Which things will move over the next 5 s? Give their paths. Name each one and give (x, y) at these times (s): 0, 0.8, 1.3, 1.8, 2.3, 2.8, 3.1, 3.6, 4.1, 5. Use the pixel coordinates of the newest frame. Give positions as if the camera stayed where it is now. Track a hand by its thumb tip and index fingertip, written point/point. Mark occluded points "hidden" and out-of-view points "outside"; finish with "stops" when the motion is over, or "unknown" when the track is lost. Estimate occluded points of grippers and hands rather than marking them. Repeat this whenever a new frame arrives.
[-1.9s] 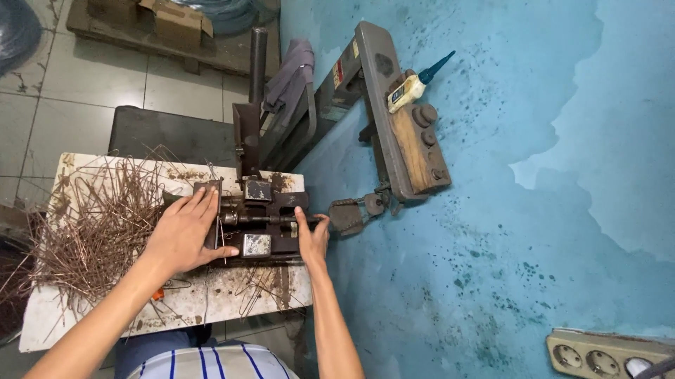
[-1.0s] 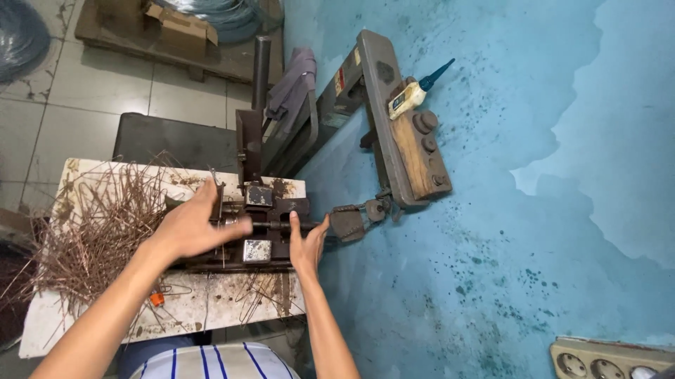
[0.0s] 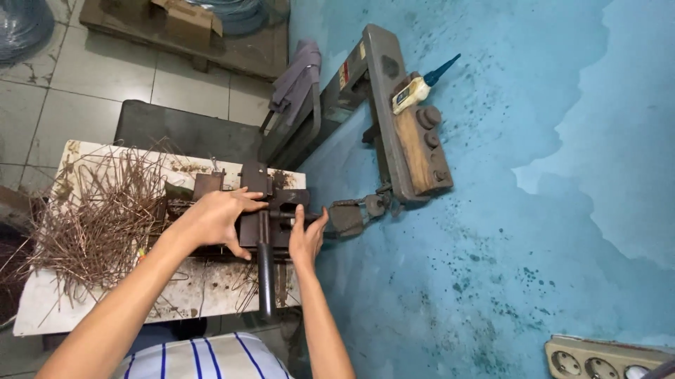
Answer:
hinged metal clamp lever: (265, 251) (261, 240) stops
metal hand crank with shaft: (314, 218) (318, 232) (323, 207) (317, 228) (322, 207) (319, 231) (328, 218) (316, 218) (324, 226) (317, 231)
left hand: (245, 260)/(261, 207) (278, 298)/(268, 296) (276, 289)/(264, 292) (275, 292)/(261, 297) (276, 290)/(262, 294) (272, 295)/(261, 296) stops
right hand: (303, 206)/(324, 208) (323, 286)/(329, 292) (350, 154)/(353, 159) (308, 277)/(313, 265) (345, 165)/(342, 152) (322, 290)/(320, 282) (369, 216)/(366, 227) (315, 196)/(319, 188) (361, 253)/(358, 257) (327, 283)/(327, 281)

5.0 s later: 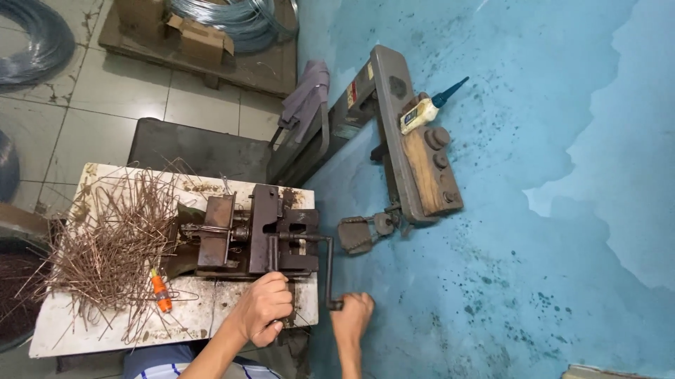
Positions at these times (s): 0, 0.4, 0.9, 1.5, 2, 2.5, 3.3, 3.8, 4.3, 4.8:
hinged metal clamp lever: (273, 261) (274, 262) (273, 260) (274, 265) (277, 264) (281, 180) (274, 125) stops
metal hand crank with shaft: (329, 251) (340, 240) (337, 231) (332, 249) (329, 249) (326, 244) (338, 241) stops
left hand: (283, 323)/(274, 320) (285, 322)/(274, 321) (291, 317)/(279, 316) (255, 281)/(284, 197) (255, 279)/(278, 223) (271, 188)/(274, 185) (256, 134)/(252, 149) (216, 174)/(212, 178) (161, 247)/(160, 214) (150, 247)/(152, 225)
right hand: (338, 304)/(338, 302) (389, 241)/(384, 240) (377, 197)/(376, 202) (345, 296)/(348, 304) (336, 300)/(334, 297) (310, 280)/(319, 266) (344, 230)/(338, 240) (348, 231)/(342, 242) stops

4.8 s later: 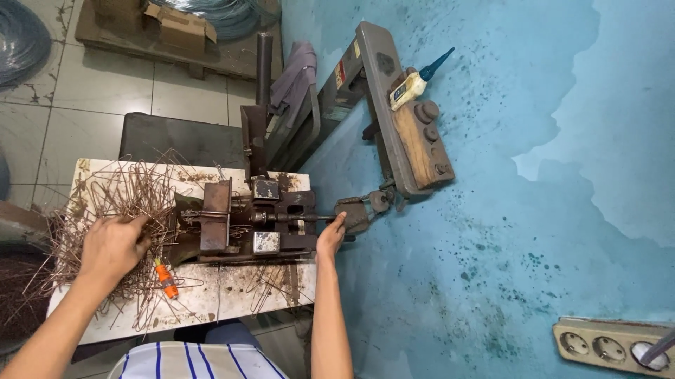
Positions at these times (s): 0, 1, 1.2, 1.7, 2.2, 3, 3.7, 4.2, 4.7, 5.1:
left hand: (148, 241)/(148, 220) (207, 220)/(203, 214) (211, 222)/(208, 213) (211, 222)/(209, 212) (205, 226)/(202, 207) (224, 248)/(225, 215) (248, 253)/(228, 215) (231, 258)/(242, 216) (220, 253)/(241, 221) (245, 260)/(243, 200)
right hand: (346, 213)/(339, 222) (262, 219)/(257, 217) (269, 220)/(259, 217) (267, 225)/(248, 216) (265, 229)/(247, 220) (215, 236)/(239, 223) (244, 271)/(252, 253) (337, 211)/(341, 221) (332, 213)/(339, 224) (325, 216)/(337, 224)

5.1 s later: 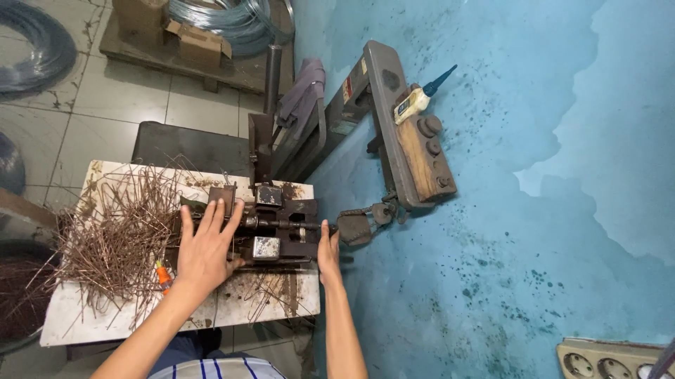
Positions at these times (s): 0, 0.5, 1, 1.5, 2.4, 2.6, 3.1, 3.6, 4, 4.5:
hinged metal clamp lever: (267, 117) (267, 117) (267, 117) (267, 117) (267, 117) (267, 117) (267, 117) (269, 118) (281, 173) (271, 248)
left hand: (243, 262)/(243, 202) (261, 268)/(232, 196) (271, 257)/(232, 194) (271, 257)/(233, 195) (270, 256)/(232, 194) (269, 256)/(233, 195) (274, 257)/(234, 198) (268, 103)/(261, 128) (281, 207)/(280, 163) (253, 271)/(274, 219)
right hand: (325, 222)/(337, 232) (317, 223)/(335, 233) (308, 225)/(332, 235) (309, 223)/(332, 232) (310, 221)/(324, 232) (310, 214)/(322, 221) (312, 218)/(321, 224) (308, 219)/(320, 225) (307, 218)/(319, 223) (308, 228)/(328, 234)

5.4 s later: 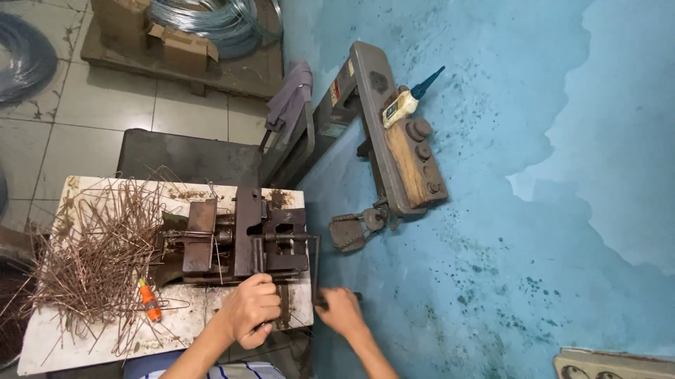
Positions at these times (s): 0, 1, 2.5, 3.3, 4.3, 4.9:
metal hand crank with shaft: (316, 248) (314, 238) (326, 247) (318, 252) (314, 243) (322, 225)
left hand: (273, 324)/(264, 322) (265, 325)/(259, 325) (261, 329)/(261, 326) (260, 330)/(260, 327) (261, 328)/(258, 326) (269, 324)/(263, 324)
right hand: (319, 309)/(317, 303) (311, 251)/(310, 232) (356, 265)/(362, 273) (322, 305)/(320, 299) (304, 280)/(313, 272) (357, 188)/(356, 185)

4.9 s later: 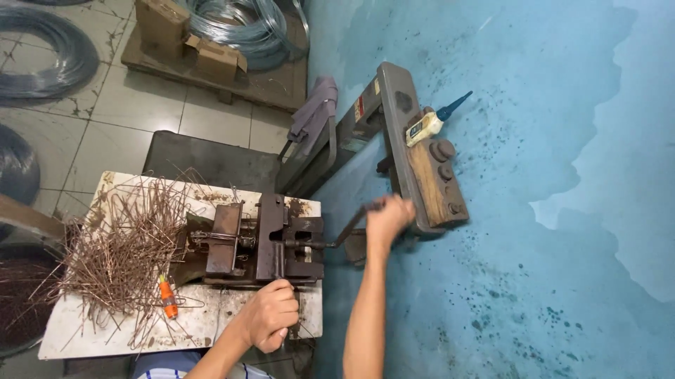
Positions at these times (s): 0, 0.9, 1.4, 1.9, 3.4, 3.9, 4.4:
hinged metal clamp lever: (278, 268) (279, 273) (279, 270) (287, 186) (277, 134) stops
metal hand crank with shaft: (342, 237) (330, 252) (330, 251) (329, 251) (343, 247) stops
left hand: (290, 328)/(282, 328) (293, 281)/(293, 246) (253, 283)/(272, 236) (268, 198)/(276, 191) (248, 206)/(240, 202) (227, 188)/(223, 189) (171, 253)/(179, 227)
right hand: (379, 204)/(378, 200) (314, 285)/(325, 272) (314, 282)/(323, 272) (314, 282)/(323, 270) (348, 236)/(340, 244) (353, 238)/(345, 239) (352, 237)/(340, 243)

